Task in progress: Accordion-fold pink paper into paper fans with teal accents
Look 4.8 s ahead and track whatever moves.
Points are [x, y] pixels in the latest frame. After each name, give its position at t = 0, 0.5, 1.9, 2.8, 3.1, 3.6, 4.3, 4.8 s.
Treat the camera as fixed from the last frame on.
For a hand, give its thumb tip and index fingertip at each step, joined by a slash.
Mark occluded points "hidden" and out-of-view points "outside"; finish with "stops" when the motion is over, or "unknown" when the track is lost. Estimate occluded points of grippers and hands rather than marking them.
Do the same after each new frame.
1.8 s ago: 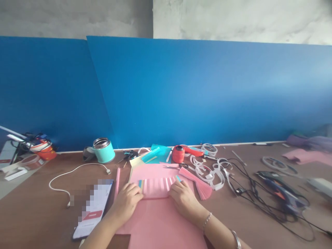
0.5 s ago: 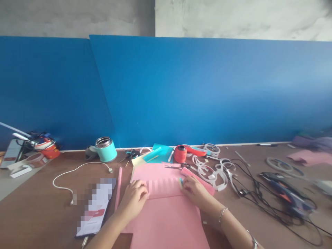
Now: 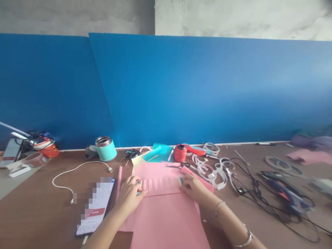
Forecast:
pleated pink paper with teal edges: [161, 186] [161, 186] [160, 187] [160, 177] [160, 173] [167, 179] stops
left hand: [145, 190]/[140, 196] [145, 190]/[140, 197] [131, 194]/[144, 196] unknown
right hand: [182, 186]/[188, 192] [183, 186]/[189, 191] [186, 193]/[183, 198] [180, 187]/[178, 191] [176, 188]/[173, 184] [177, 188]/[174, 190] [178, 187]/[174, 189] [177, 187]/[173, 187]

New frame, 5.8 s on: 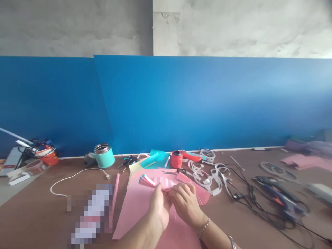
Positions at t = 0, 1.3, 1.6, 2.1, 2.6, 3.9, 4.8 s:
pleated pink paper with teal edges: [163, 185] [160, 193] [158, 194] [159, 195] [156, 194] stops
left hand: [163, 184]/[167, 186] [148, 198]/[153, 199] [148, 201]/[148, 208] [147, 203]/[149, 212] [134, 200]/[140, 207] [140, 200]/[149, 201] [144, 202]/[149, 207]
right hand: [175, 193]/[170, 195] [173, 197]/[168, 198] [169, 198]/[166, 203] [167, 200]/[166, 205] [174, 197]/[173, 204] [169, 199]/[163, 199] [167, 200]/[161, 203]

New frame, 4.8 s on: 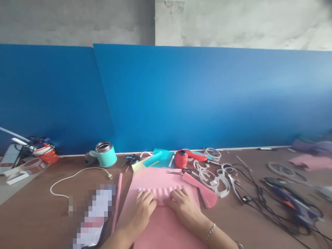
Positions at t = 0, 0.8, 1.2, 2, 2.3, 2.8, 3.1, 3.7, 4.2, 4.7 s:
pleated pink paper with teal edges: [161, 196] [162, 195] [162, 194] [162, 194] [162, 194] [162, 194] [163, 194] [164, 189] [161, 185] [165, 183]
left hand: [149, 204]/[154, 209] [140, 198]/[139, 205] [141, 197]/[138, 205] [141, 196]/[137, 205] [141, 196]/[139, 204] [142, 197]/[157, 190] [146, 200]/[160, 201] [129, 191]/[141, 187] [160, 179]/[163, 182] [160, 188]/[162, 185]
right hand: [172, 202]/[166, 204] [183, 195]/[189, 201] [183, 193]/[190, 200] [183, 195]/[188, 200] [184, 195]/[188, 199] [184, 197]/[174, 189] [180, 201]/[168, 200] [188, 199]/[186, 204] [182, 196]/[176, 197] [180, 198]/[172, 190]

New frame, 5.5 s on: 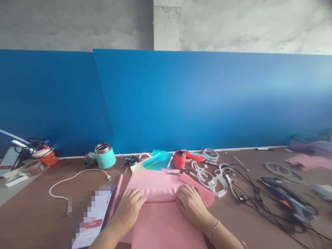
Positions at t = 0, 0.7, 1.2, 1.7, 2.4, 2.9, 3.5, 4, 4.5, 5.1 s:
left hand: [139, 201]/[146, 204] [142, 202]/[146, 208] [140, 202]/[150, 206] [136, 202]/[151, 201] [139, 201]/[142, 205] [138, 197]/[138, 205] [142, 199]/[140, 205] [141, 197]/[138, 205] [141, 197]/[135, 202] [140, 198]/[141, 206]
right hand: [180, 196]/[176, 199] [180, 197]/[181, 204] [182, 199]/[176, 202] [183, 198]/[176, 198] [176, 199]/[177, 205] [182, 196]/[184, 202] [186, 194]/[194, 200] [185, 193]/[194, 198] [185, 191]/[193, 197] [184, 200]/[182, 202]

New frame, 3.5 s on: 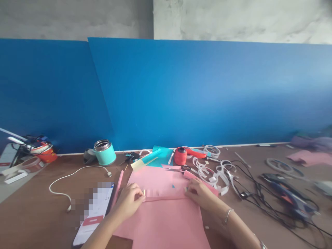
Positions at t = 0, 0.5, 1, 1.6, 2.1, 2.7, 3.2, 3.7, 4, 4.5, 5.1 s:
left hand: [142, 195]/[141, 201] [142, 194]/[139, 201] [142, 193]/[136, 198] [141, 195]/[141, 202] [149, 202]/[156, 205] [150, 199]/[151, 204] [148, 199]/[148, 200] [150, 194]/[160, 190] [159, 203]/[163, 202] [140, 203]/[150, 201] [136, 204]/[146, 198]
right hand: [187, 191]/[195, 196] [186, 189]/[195, 195] [186, 188]/[194, 193] [185, 196]/[183, 198] [187, 201]/[183, 203] [186, 194]/[190, 200] [187, 194]/[191, 199] [186, 194]/[184, 193] [179, 200]/[168, 198] [191, 200]/[181, 204] [195, 203]/[192, 207]

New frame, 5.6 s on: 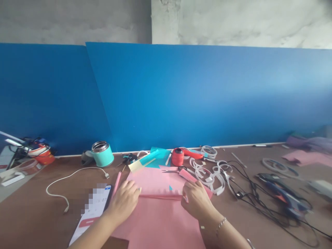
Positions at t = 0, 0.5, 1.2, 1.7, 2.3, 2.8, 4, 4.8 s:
pleated pink paper with teal edges: [161, 194] [162, 177] [164, 193] [161, 197] stops
left hand: [134, 192]/[138, 196] [164, 176]/[160, 176] [157, 197]/[164, 186] [144, 201]/[148, 208] [146, 197]/[150, 204] [142, 193]/[143, 201] [136, 200]/[138, 206] [136, 196]/[135, 202]
right hand: [188, 196]/[186, 198] [181, 193]/[178, 196] [173, 194]/[172, 198] [175, 199]/[172, 203] [172, 195]/[172, 201] [176, 195]/[183, 197] [187, 200]/[185, 204] [186, 197]/[190, 200]

